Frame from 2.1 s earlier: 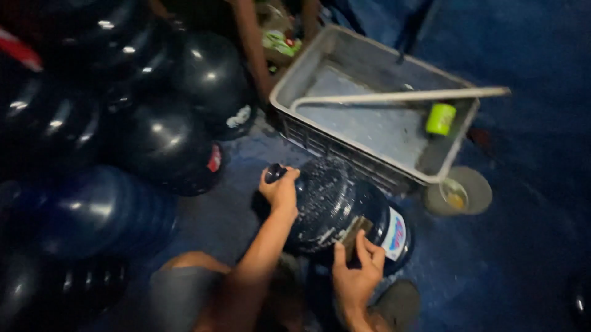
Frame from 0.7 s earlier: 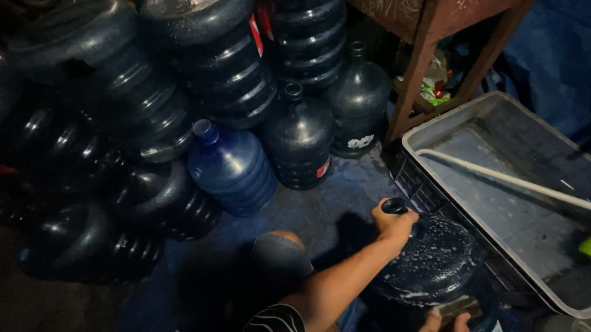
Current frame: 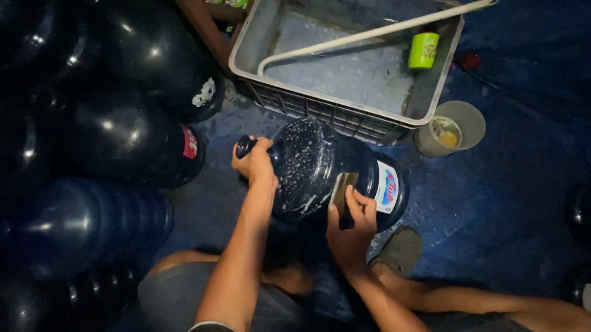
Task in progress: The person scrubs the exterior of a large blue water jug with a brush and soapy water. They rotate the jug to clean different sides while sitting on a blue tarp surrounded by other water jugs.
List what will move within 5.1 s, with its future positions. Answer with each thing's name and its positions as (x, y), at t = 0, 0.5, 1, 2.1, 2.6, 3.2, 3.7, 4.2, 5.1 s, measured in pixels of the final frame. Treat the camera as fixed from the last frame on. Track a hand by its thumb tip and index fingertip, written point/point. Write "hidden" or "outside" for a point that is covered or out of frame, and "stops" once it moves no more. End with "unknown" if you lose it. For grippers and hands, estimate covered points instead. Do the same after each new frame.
soapy dark blue water jug: (328, 172) (330, 173) (329, 168) (328, 166) (327, 173) (331, 174) (331, 172) (329, 174) (332, 185)
small wooden scrub brush: (344, 192) (340, 188) (331, 178) (320, 184) (349, 166) (322, 196) (342, 166) (350, 165) (352, 173)
left hand: (271, 144)/(255, 140) (270, 140)/(257, 139) (262, 138)/(245, 138) (259, 139)/(240, 140) (268, 139)/(252, 135) (279, 138)/(264, 130) (284, 137)/(269, 129) (288, 137)/(274, 128) (294, 149)/(281, 134)
right hand: (332, 206)/(349, 186) (339, 202)/(338, 192) (327, 202)/(329, 187) (339, 194)/(323, 184) (357, 183)/(348, 170) (342, 200)/(325, 193) (359, 188)/(337, 176) (360, 189)/(347, 176) (363, 196)/(352, 180)

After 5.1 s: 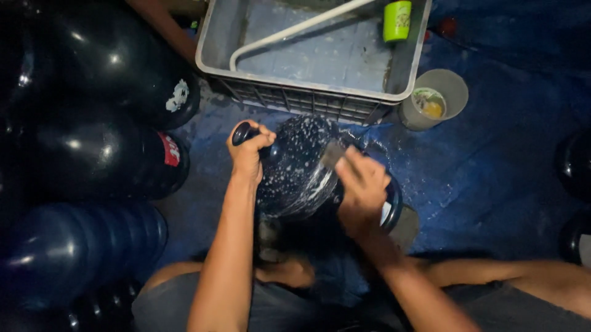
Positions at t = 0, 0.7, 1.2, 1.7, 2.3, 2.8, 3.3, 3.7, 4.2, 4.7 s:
soapy dark blue water jug: (319, 172) (317, 174) (313, 172) (315, 170) (317, 167) (320, 160) (323, 167) (324, 170) (324, 177) (323, 180)
small wooden scrub brush: (335, 158) (327, 153) (326, 177) (338, 154) (344, 181) (346, 160) (348, 174) (362, 176) (345, 176) (365, 181)
left hand: (274, 139)/(258, 124) (278, 144)/(262, 127) (271, 143)/(256, 127) (268, 140)/(252, 125) (254, 138)/(238, 128) (249, 138)/(231, 138) (257, 140)/(239, 136) (260, 145)/(242, 137) (264, 149)/(248, 137) (265, 153)/(249, 139)
right hand: (349, 181)/(336, 165) (349, 173)/(331, 163) (349, 189)/(329, 178) (343, 179)/(335, 168) (340, 198)/(341, 181) (332, 183)/(344, 165) (342, 185)/(351, 167) (348, 187)/(361, 170) (337, 192)/(350, 171) (357, 190)/(364, 174)

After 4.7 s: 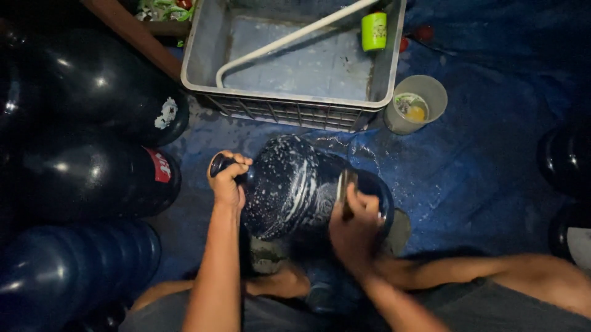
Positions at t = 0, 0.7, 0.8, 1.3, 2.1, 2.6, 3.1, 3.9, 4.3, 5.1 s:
soapy dark blue water jug: (307, 191) (304, 197) (305, 199) (300, 204) (300, 207) (302, 213) (298, 209) (306, 196) (305, 200) (303, 201)
small wooden scrub brush: (346, 189) (348, 196) (336, 192) (349, 186) (348, 197) (354, 198) (337, 209) (339, 180) (334, 174) (324, 185)
left hand: (249, 168)/(232, 155) (253, 176)/(239, 160) (254, 175)/(241, 160) (250, 180)/(238, 161) (261, 187)/(250, 166) (267, 190)/(259, 167) (265, 164)/(250, 153) (269, 150)/(256, 140) (263, 155)/(250, 144) (261, 158)/(248, 147)
right hand: (340, 199)/(345, 182) (341, 205)/(349, 188) (330, 203)/(341, 185) (344, 191)/(350, 179) (348, 209)/(356, 190) (352, 207)/(361, 191) (337, 223)/(342, 202) (347, 201)/(337, 185) (344, 197)/(332, 179) (339, 204)/(323, 192)

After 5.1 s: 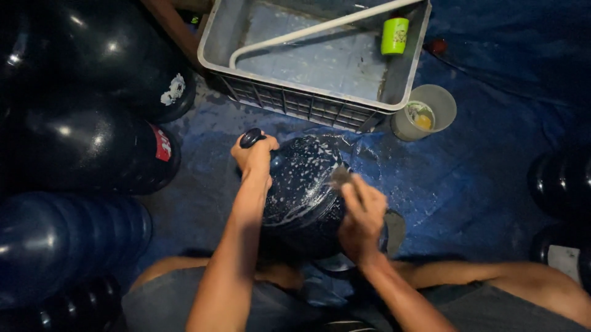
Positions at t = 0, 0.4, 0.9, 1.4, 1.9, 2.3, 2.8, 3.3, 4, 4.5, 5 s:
soapy dark blue water jug: (314, 196) (317, 193) (312, 193) (315, 194) (309, 198) (313, 186) (318, 183) (324, 167) (310, 161) (308, 173) (296, 183)
small wooden scrub brush: (343, 181) (316, 212) (349, 180) (319, 206) (354, 189) (345, 183) (300, 213) (438, 127) (420, 123) (391, 143) (325, 194)
left hand: (278, 147)/(265, 135) (286, 155)/(273, 137) (281, 160)/(270, 138) (281, 161)/(273, 140) (276, 162)/(268, 140) (277, 150)/(265, 133) (266, 144)/(254, 134) (265, 153)/(245, 134) (225, 149)/(211, 135) (244, 143)/(224, 140) (243, 153)/(223, 148)
right hand: (355, 201)/(342, 187) (346, 211)/(324, 200) (364, 204)/(343, 188) (340, 211)/(329, 204) (359, 208)/(351, 193) (349, 204)/(339, 192) (313, 215)/(311, 211) (443, 137)/(450, 122) (421, 131)/(427, 127) (397, 153)/(400, 132) (317, 207)/(330, 184)

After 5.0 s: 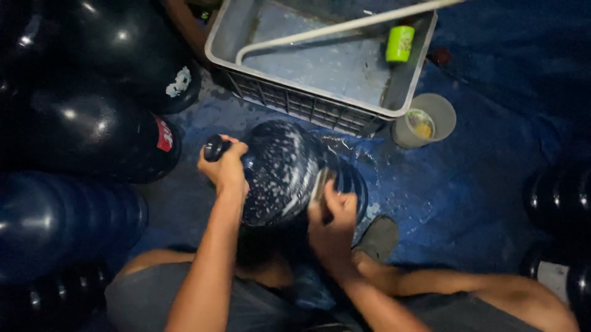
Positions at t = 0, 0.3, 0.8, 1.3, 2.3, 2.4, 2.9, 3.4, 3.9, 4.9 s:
soapy dark blue water jug: (295, 177) (292, 173) (289, 174) (290, 168) (289, 170) (291, 170) (287, 170) (286, 173) (285, 186) (288, 191)
small wooden scrub brush: (323, 189) (320, 182) (317, 190) (334, 185) (329, 202) (330, 184) (331, 160) (321, 178) (336, 175) (319, 164)
left hand: (246, 145)/(226, 138) (246, 145)/(232, 136) (245, 141)/(229, 134) (239, 140)/(226, 133) (245, 139)/(230, 132) (246, 139)/(232, 131) (246, 138)/(234, 129) (252, 144)/(242, 134) (258, 150)/(248, 134) (261, 159)/(251, 138)
right hand: (315, 202)/(329, 180) (315, 193)/(329, 173) (312, 202)/(322, 180) (329, 194)/(340, 179) (322, 212)/(338, 197) (326, 196)/(339, 180) (332, 178)/(333, 160) (326, 192)/(328, 175) (339, 190)/(341, 173) (334, 186)/(315, 173)

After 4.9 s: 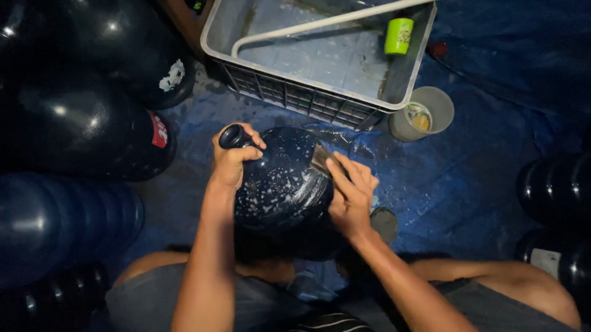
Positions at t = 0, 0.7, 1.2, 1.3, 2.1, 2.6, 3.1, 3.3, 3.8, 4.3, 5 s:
soapy dark blue water jug: (291, 189) (285, 184) (290, 182) (290, 178) (299, 174) (299, 172) (292, 176) (296, 174) (295, 175) (295, 174) (298, 182)
small wooden scrub brush: (323, 161) (331, 173) (310, 207) (324, 191) (332, 154) (329, 181) (339, 172) (315, 203) (336, 174) (341, 184) (341, 202)
left hand: (263, 157)/(252, 136) (260, 156)/(250, 136) (258, 156)/(246, 134) (259, 159)/(245, 136) (257, 142)/(242, 133) (256, 141)/(241, 132) (252, 139)/(237, 130) (251, 138)/(236, 129) (251, 139)/(236, 130) (246, 141)/(230, 129) (256, 149)/(241, 132)
right hand: (339, 184)/(320, 172) (332, 195)/(330, 183) (314, 207)/(322, 197) (324, 201)/(332, 188) (330, 166)/(339, 153) (335, 194)/(338, 178) (340, 189)/(340, 177) (327, 199)/(323, 194) (338, 195)/(334, 185) (332, 195)/(343, 181) (331, 212)/(343, 198)

